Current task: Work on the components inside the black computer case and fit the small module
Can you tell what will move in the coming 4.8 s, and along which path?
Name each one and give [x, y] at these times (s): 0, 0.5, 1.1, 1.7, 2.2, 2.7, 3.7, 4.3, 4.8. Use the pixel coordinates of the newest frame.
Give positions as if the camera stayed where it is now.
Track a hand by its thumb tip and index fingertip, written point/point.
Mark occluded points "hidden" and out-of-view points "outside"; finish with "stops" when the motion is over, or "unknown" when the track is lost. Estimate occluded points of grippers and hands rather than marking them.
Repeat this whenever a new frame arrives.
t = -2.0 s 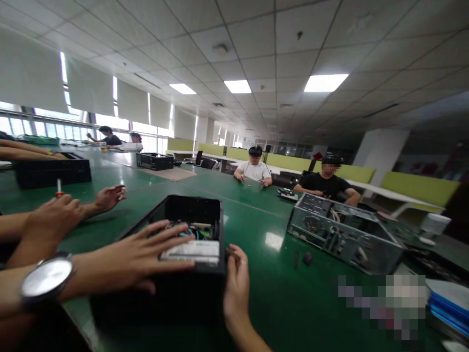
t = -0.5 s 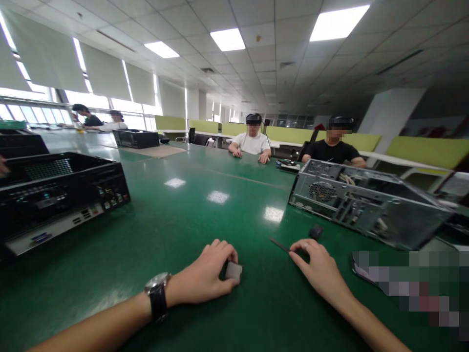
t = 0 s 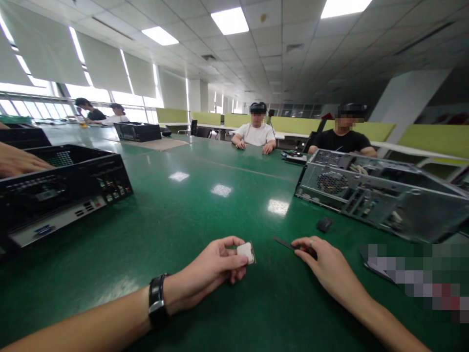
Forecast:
small square CPU module: [245, 254] [246, 267] [246, 262] [247, 263] [246, 264] [246, 264] [245, 267] [241, 239] [234, 236]
long thin black strip tool: [287, 245] [287, 247] [264, 278] [263, 273] [262, 273] [261, 274] [259, 275] [290, 242] [309, 233]
left hand: [253, 261]/[247, 250] [249, 270]/[249, 270] [249, 267]/[248, 267] [248, 268]/[248, 267] [249, 267]/[248, 268] [249, 271]/[249, 269] [252, 275]/[249, 274] [245, 243]/[248, 244] [234, 237]/[237, 239]
right hand: [297, 249]/[291, 247] [296, 258]/[293, 254] [288, 292]/[274, 289] [288, 288]/[273, 282] [288, 289]/[272, 282] [287, 289]/[270, 282] [283, 291]/[266, 280] [296, 255]/[289, 248] [316, 242]/[311, 237]

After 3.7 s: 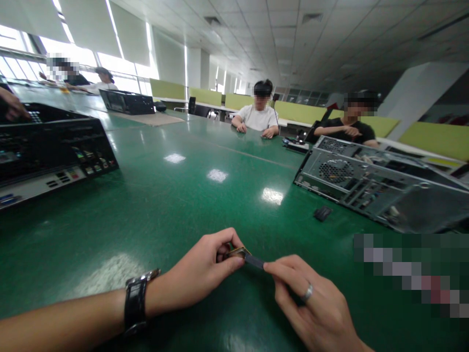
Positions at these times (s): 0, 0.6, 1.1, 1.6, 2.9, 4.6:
small square CPU module: [239, 251] [236, 222] [229, 218] [223, 212] [243, 248] [244, 253]
long thin black strip tool: [256, 263] [287, 229] [309, 220] [324, 216] [259, 259] [255, 262]
left hand: [246, 260]/[243, 259] [240, 227]/[243, 228] [229, 220]/[232, 222] [226, 217]/[228, 215] [242, 254]/[245, 258] [243, 256]/[247, 262]
right hand: [279, 278]/[261, 267] [295, 242]/[287, 234] [317, 230]/[312, 224] [324, 228]/[324, 220] [288, 278]/[266, 263] [287, 281]/[261, 265]

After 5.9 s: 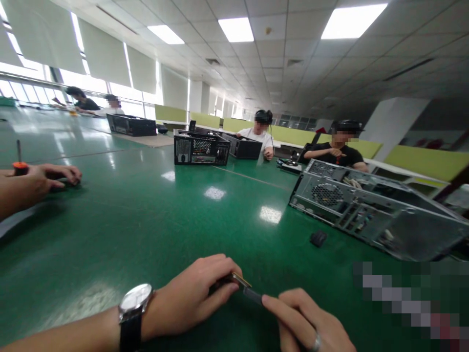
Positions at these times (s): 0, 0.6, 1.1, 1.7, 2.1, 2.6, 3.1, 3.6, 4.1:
small square CPU module: [238, 280] [240, 282] [236, 282] [237, 285] [235, 297] [218, 240] [222, 246] [222, 245] [205, 226]
long thin black strip tool: hidden [252, 292] [251, 290] [272, 288] [277, 276] [283, 262] outside outside [266, 237]
left hand: [235, 286]/[240, 290] [236, 287]/[243, 291] [237, 287]/[243, 294] [235, 292]/[237, 298] [229, 305]/[231, 310] [221, 239]/[220, 252] [225, 245]/[225, 256] [226, 245]/[224, 258] [207, 221]/[208, 233]

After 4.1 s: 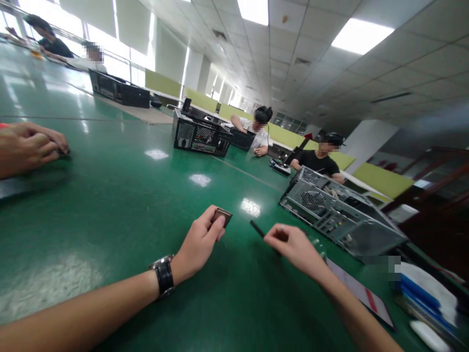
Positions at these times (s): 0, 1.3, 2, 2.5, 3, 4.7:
small square CPU module: [222, 218] hidden hidden hidden [400, 277] hidden
long thin black strip tool: [259, 230] [284, 227] stops
black computer case with turquoise fan: [243, 139] [243, 139] [255, 172] [247, 184] [212, 249] [171, 203]
left hand: [225, 214]/[223, 224] [238, 258]/[244, 261] [271, 168]/[271, 160] [283, 193]/[271, 190] [213, 281]/[270, 255] [138, 249]/[179, 209]

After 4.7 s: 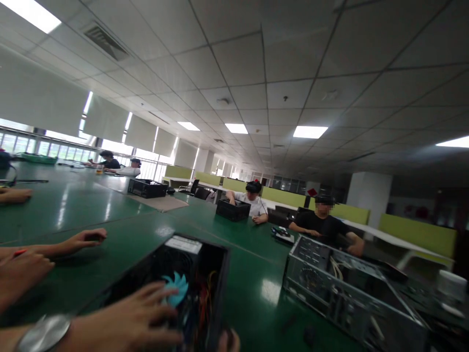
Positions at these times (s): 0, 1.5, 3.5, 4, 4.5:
black computer case with turquoise fan: [172, 298] [71, 223] stops
black computer case with grey power supply: [232, 209] [232, 209] outside outside outside
left hand: [147, 346]/[177, 305] outside outside outside outside
right hand: [199, 287]/[200, 281] outside outside/[346, 345] outside outside

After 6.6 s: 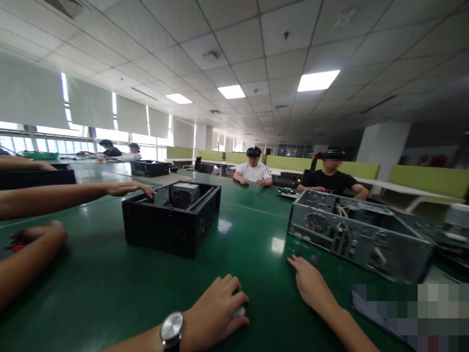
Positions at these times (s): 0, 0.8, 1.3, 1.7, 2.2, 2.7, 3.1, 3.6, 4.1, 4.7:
small square CPU module: [239, 311] [238, 309] [245, 328] [246, 334] [247, 336] [247, 336] [249, 331] [247, 333] [248, 332] [245, 322]
short dark scraper piece: [294, 282] [266, 313] [255, 330] [253, 333] [252, 335] [251, 336] [253, 331] [258, 328] [295, 277] [257, 326]
left hand: [246, 325]/[249, 305] [243, 325]/[249, 295] [244, 340]/[252, 337] [245, 342]/[251, 340] [247, 343]/[251, 342] [246, 341]/[253, 344] [247, 339]/[255, 340] [246, 342]/[255, 341] [244, 337]/[254, 339] [245, 329]/[251, 331]
right hand: [299, 269]/[285, 257] [272, 308]/[271, 315] [270, 345]/[258, 339] [270, 347]/[258, 341] [268, 348]/[256, 342] [266, 349]/[255, 341] [270, 344]/[257, 335] [273, 341]/[263, 334] [302, 281]/[297, 276] [281, 342]/[261, 330]

